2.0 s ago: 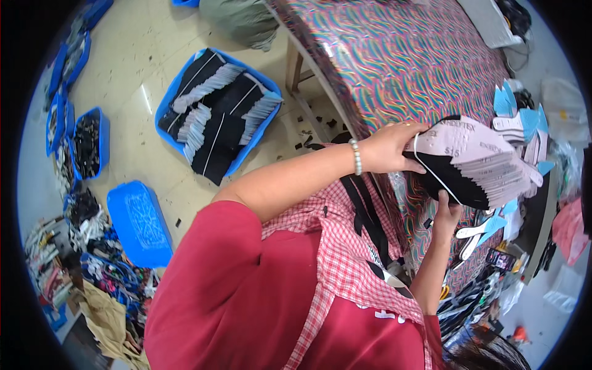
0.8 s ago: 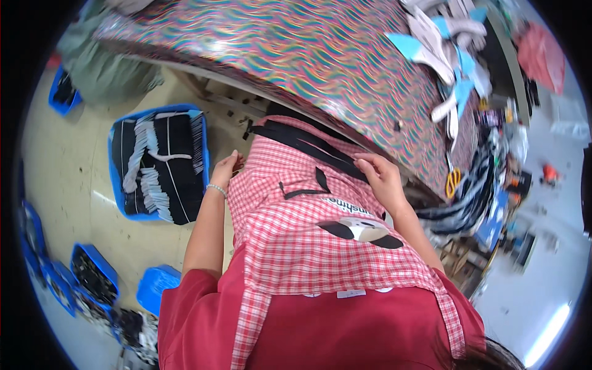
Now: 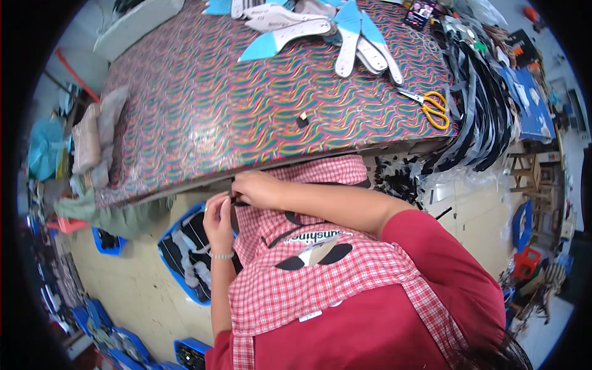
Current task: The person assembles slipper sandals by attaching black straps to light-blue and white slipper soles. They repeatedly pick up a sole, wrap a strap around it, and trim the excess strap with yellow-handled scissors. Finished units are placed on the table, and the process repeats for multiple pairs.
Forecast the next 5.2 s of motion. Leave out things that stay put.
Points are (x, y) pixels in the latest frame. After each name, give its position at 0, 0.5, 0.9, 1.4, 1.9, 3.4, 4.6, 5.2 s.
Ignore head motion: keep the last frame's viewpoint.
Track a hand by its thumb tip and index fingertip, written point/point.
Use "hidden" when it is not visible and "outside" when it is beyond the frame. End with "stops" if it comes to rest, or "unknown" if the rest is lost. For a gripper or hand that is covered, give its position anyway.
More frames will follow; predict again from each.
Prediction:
light-blue and white sole: hidden hidden hidden hidden hidden (230, 135) (217, 120) (220, 114)
stack of blue and white soles with printed backs: (287, 30) (284, 19) (233, 45) (212, 58) stops
stack of light-blue and white soles: (349, 37) (349, 37) (287, 57) (259, 70) stops
stack of light-blue and white soles: (381, 46) (381, 41) (317, 67) (298, 77) stops
long black strap: (239, 196) (392, 106) (337, 105) (454, 94) hidden (264, 123) (247, 106) (247, 105)
left hand: (224, 201)/(226, 198) (328, 43)/(318, 20) (257, 65)/(257, 46) (331, 168)/(329, 128) (258, 226)/(265, 214) (238, 121)/(238, 110) (221, 94)/(235, 85) (235, 111)/(261, 105)
right hand: (238, 194)/(234, 188) (400, 42)/(393, 43) (315, 65)/(311, 66) (478, 31)/(438, 15) unknown

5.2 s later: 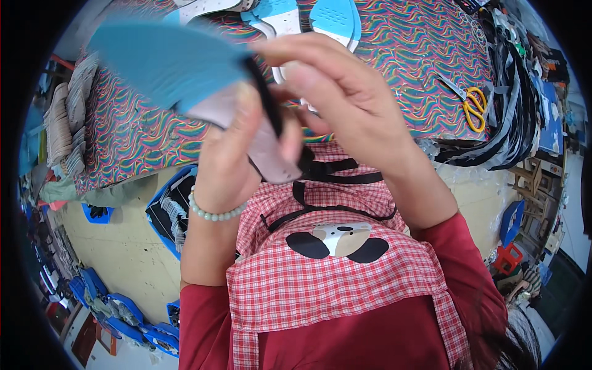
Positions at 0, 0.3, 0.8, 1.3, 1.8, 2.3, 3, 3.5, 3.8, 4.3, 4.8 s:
yellow-handled scissors: (467, 100) (467, 100) (467, 100) (467, 100) (467, 100) (467, 100) (467, 100) (462, 98) (429, 104) (538, 236) (443, 198)
light-blue and white sole: (213, 100) (182, 122) (241, 100) (271, 153) (239, 140) (255, 137) (228, 132) (202, 118) (216, 101) (199, 113) (246, 95)
long black strap: (266, 100) (267, 119) (274, 90) (289, 112) (212, 83) (245, 76) (233, 107) (253, 87) (266, 85) (246, 93) (293, 87)
left hand: (239, 96)/(281, 84) (185, 95)/(229, 99) (264, 144)/(266, 121) (299, 166)/(297, 135) (249, 118)/(273, 98) (264, 116)/(292, 103) (269, 136)/(292, 115) (217, 97)/(244, 79) (235, 81)/(256, 66) (219, 99)/(240, 81) (272, 85)/(295, 77)
right hand: (287, 95)/(275, 62) (312, 127)/(299, 88) (311, 129)/(314, 99) (344, 125)/(329, 85) (289, 151)/(295, 132) (303, 144)/(303, 134) (297, 164)/(296, 155) (474, 117)/(475, 92) (438, 117)/(457, 83) (547, 241)/(544, 233) (443, 194)/(453, 162)

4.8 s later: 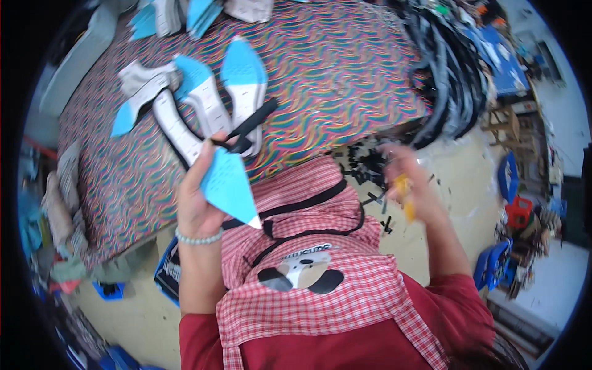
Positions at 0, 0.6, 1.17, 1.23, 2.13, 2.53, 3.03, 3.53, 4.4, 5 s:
yellow-handled scissors: (402, 188) (277, 186) (361, 64) stops
light-blue and white sole: (204, 157) (206, 177) (202, 184) (210, 218) (122, 171) stops
long black strap: (239, 139) (233, 149) (191, 156) (204, 204) (131, 167) stops
long black strap: (301, 204) (301, 204) (301, 204) (301, 204) (301, 204) (222, 239) (193, 303) (169, 294) (189, 316) (216, 175)
clear backing film strip: hidden hidden hidden hidden hidden hidden hidden (192, 243) (398, 201) (305, 209)
left hand: (202, 149)/(220, 136) (187, 167)/(205, 148) (187, 172)/(200, 141) (133, 220)/(165, 149) (195, 243)/(206, 245) (167, 252)/(166, 245) (131, 332)/(129, 328) (166, 274)/(190, 274) (153, 340)/(152, 341) (215, 181)/(180, 133)
right hand: (398, 184)/(398, 150) (274, 211)/(261, 157) (249, 182)/(255, 177) (252, 193)/(260, 188) (418, 153)/(418, 145) (298, 218)/(294, 207) (344, 194)/(352, 190) (197, 251)/(193, 248) (506, 163)/(505, 159) (246, 176)/(232, 151)

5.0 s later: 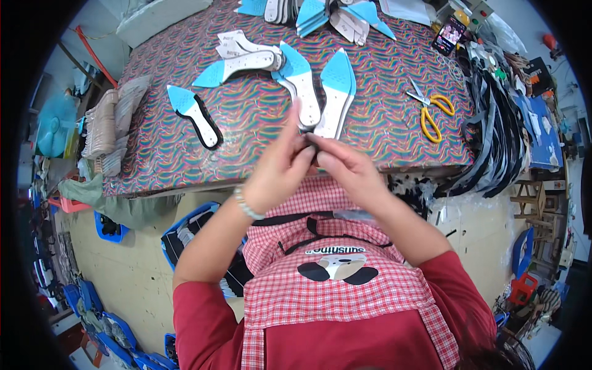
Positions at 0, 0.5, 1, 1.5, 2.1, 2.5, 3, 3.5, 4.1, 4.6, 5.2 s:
light-blue and white sole: hidden hidden hidden hidden (292, 90) (198, 59) (225, 73) (307, 103) (275, 140) (283, 144) (264, 129)
light-blue and white sole: hidden hidden hidden hidden hidden (215, 34) (250, 68) (261, 71) (279, 77) stops
stack of blue and white soles with printed backs: (240, 59) (240, 59) (251, 57) (249, 43) (326, 108) (317, 85) (319, 79) stops
long black strap: (310, 146) (269, 140) (260, 149) (283, 177) (299, 178) (320, 167) (311, 156) (360, 166) (317, 157) (315, 167) (284, 132)
left hand: (307, 150)/(289, 102) (307, 60)/(314, 45) (237, 56)/(244, 42) (263, 53)/(281, 30) (279, 116)/(277, 107) (211, 64)/(225, 59) (211, 68)/(247, 63) (305, 108)/(309, 102) (284, 134)/(280, 120) (293, 135)/(290, 115) (250, 103)/(274, 87)
right hand: (333, 157)/(324, 135) (349, 111)/(345, 96) (251, 94)/(255, 92) (316, 191)/(304, 190) (350, 169)/(342, 159) (296, 112)/(287, 105) (300, 106)/(295, 101) (361, 123)/(347, 121) (312, 129)/(308, 124) (315, 141)/(315, 132) (314, 155)/(313, 159)

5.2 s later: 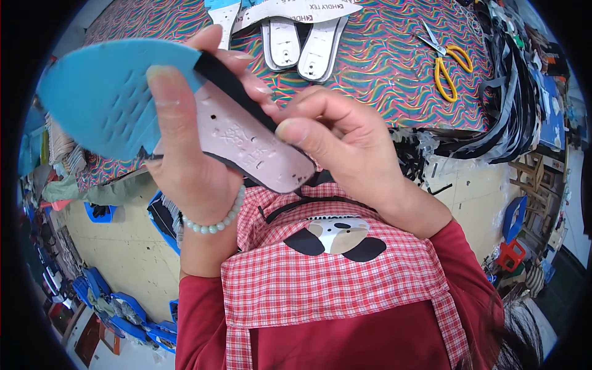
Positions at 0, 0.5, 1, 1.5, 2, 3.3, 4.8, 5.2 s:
yellow-handled scissors: (443, 55) (443, 55) (443, 55) (443, 55) (443, 55) (443, 55) (434, 72) (346, 169)
light-blue and white sole: (180, 116) (269, 79) (166, 114) (248, 75) (260, 127) (232, 122) (236, 109) (246, 104)
long black strap: (239, 92) (306, 127) (257, 102) (288, 57) (279, 86) (282, 124) (278, 87) (280, 92)
left hand: (144, 81)/(207, 31) (274, 79)/(302, 81) (158, 79)/(202, 72) (243, 109)/(247, 86) (291, 133)/(285, 107) (265, 110)/(273, 100) (238, 89)/(266, 77) (243, 83)/(272, 75)
right hand: (281, 132)/(282, 134) (308, 74)/(311, 49) (291, 113)/(279, 76) (324, 97)/(322, 64) (331, 106)/(312, 34) (306, 134)/(301, 131) (436, 81)/(439, 60) (331, 204)/(331, 140)

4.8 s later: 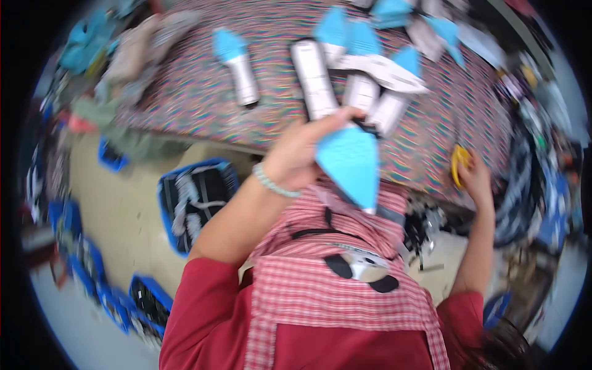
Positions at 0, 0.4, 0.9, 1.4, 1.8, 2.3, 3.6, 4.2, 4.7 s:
yellow-handled scissors: (460, 157) (379, 204) (446, 155) (476, 137) stops
light-blue and white sole: (333, 125) (337, 126) (344, 116) (346, 158) (255, 51) (243, 59) stops
light-blue and white sole: (333, 39) (333, 39) (333, 39) (333, 39) (333, 39) (340, 56) (349, 134) (346, 119) (364, 100)
long black strap: (363, 125) (358, 130) (382, 130) (382, 130) (358, 153) (345, 129) (384, 158) (372, 126) (385, 108)
left hand: (341, 113)/(356, 115) (338, 111)/(357, 116) (358, 123)/(367, 125) (292, 74)/(356, 76) (236, 107)/(246, 81) (334, 73)/(326, 66) (337, 132)/(337, 119) (321, 90)/(352, 79) (379, 123)/(371, 108)
right hand: (459, 165)/(467, 149) (358, 228)/(374, 181) (443, 170)/(460, 149) (354, 177)/(353, 178) (383, 136)/(393, 131) (350, 72)/(350, 67) (370, 135)/(370, 130) (372, 150)/(360, 146) (367, 152)/(379, 149)

